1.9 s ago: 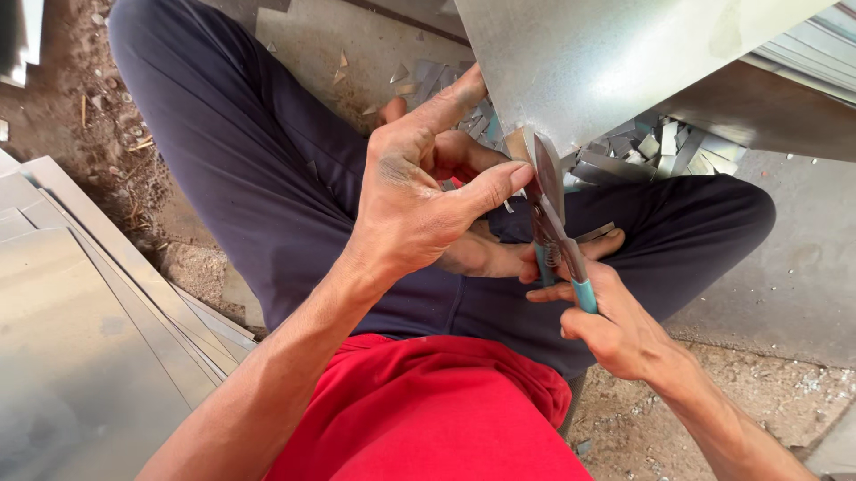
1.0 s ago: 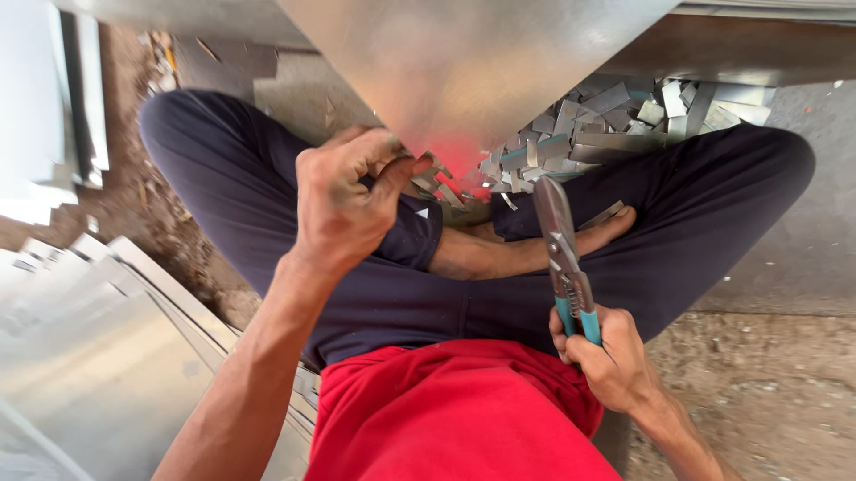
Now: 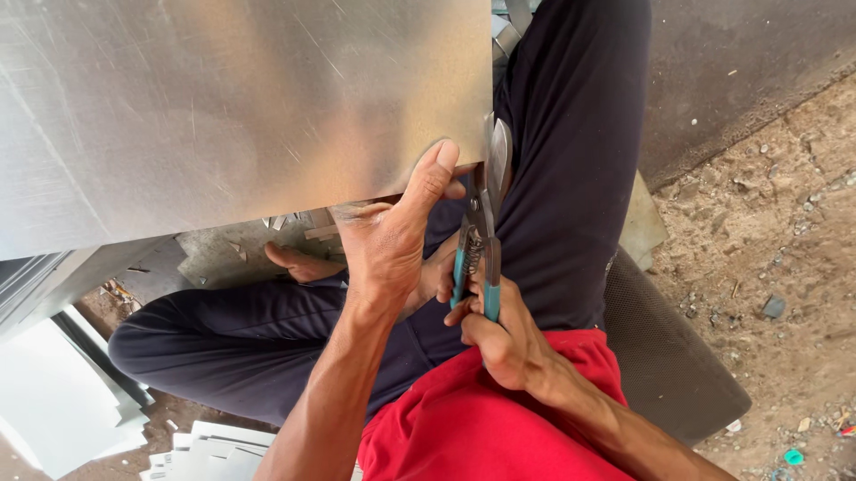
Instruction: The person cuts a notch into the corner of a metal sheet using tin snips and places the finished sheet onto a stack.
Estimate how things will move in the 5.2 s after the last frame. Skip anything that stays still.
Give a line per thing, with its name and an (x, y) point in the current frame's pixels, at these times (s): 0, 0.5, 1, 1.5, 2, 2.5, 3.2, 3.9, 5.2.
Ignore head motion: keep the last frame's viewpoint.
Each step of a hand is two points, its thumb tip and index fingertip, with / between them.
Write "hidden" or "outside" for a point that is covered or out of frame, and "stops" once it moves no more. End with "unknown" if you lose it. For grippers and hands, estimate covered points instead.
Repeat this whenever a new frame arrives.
tin snips with teal handles: (483, 224) (471, 228) (500, 220) (500, 219) (435, 223) (372, 235) (346, 233) (469, 245) (441, 237)
large shiny metal sheet: (254, 107) (184, 134) (171, 140) outside (1, 3) (46, 56) (117, 145) (193, 180) (239, 234)
left hand: (446, 158)/(443, 142) (382, 177)/(385, 170) (404, 188)/(390, 177) (341, 133)/(328, 67) outside (55, 271)/(88, 228) (112, 280)/(128, 258) (302, 184)/(331, 190) (328, 217)/(343, 201)
right hand: (471, 327)/(443, 283) (482, 291)/(479, 288) (509, 306)/(497, 304) (516, 294)/(502, 289) (476, 316)/(465, 313) (424, 325)/(399, 293) (386, 315)/(374, 299) (466, 342)/(435, 281) (431, 318)/(420, 306)

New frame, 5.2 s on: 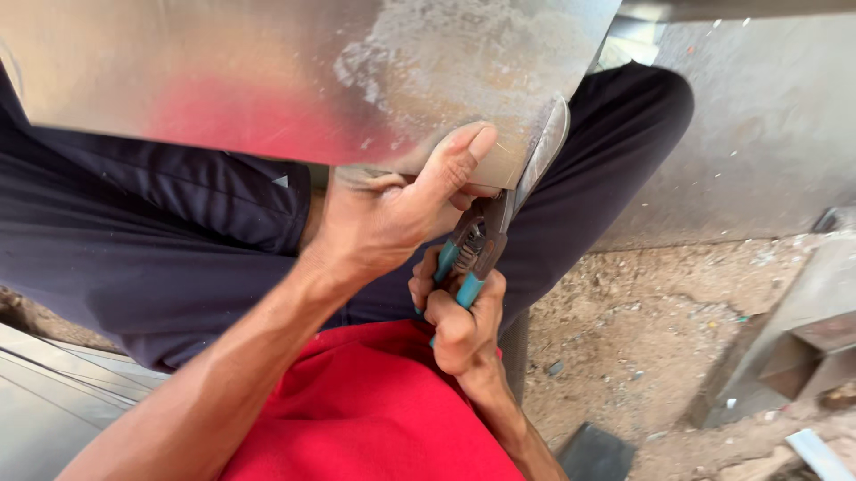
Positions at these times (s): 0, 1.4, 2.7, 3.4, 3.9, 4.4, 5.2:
tin snips with teal handles: (495, 220) (360, 137) (407, 133) (476, 230) (534, 231) (512, 240) (499, 242)
large shiny metal sheet: (308, 77) outside outside outside outside outside (426, 17)
left hand: (474, 142)/(480, 135) (52, 151)/outside (235, 98)/(179, 17) (324, 115)/(298, 67) (426, 132)/(430, 124) (537, 168)/(545, 157) (544, 160)/(542, 140)
right hand: (441, 290)/(427, 273) (436, 245)/(380, 191) (422, 248)/(406, 231) (472, 321)/(453, 306) (495, 315)/(475, 274) (481, 322)/(465, 285) (472, 316)/(459, 292)

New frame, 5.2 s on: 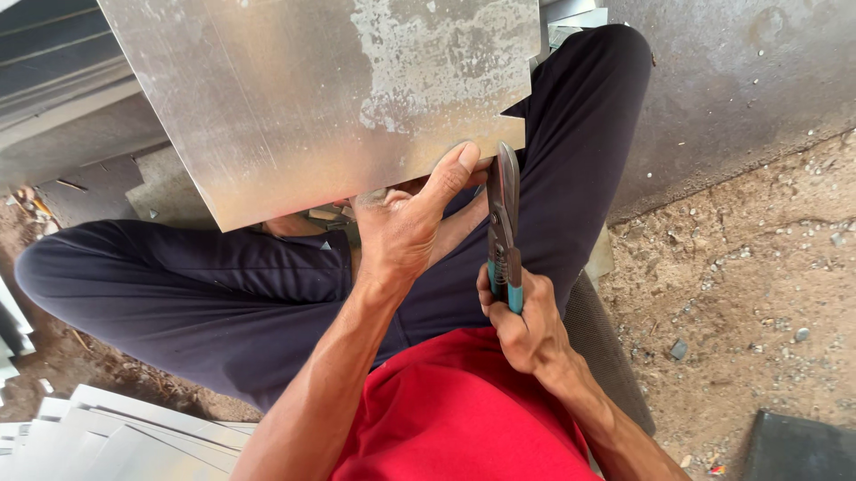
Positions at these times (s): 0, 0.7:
tin snips with teal handles: (504, 234) (365, 238)
large shiny metal sheet: (334, 91) (339, 54)
left hand: (471, 154)/(470, 138) (245, 205)/(238, 182)
right hand: (500, 309)/(484, 291) (407, 316)/(387, 293)

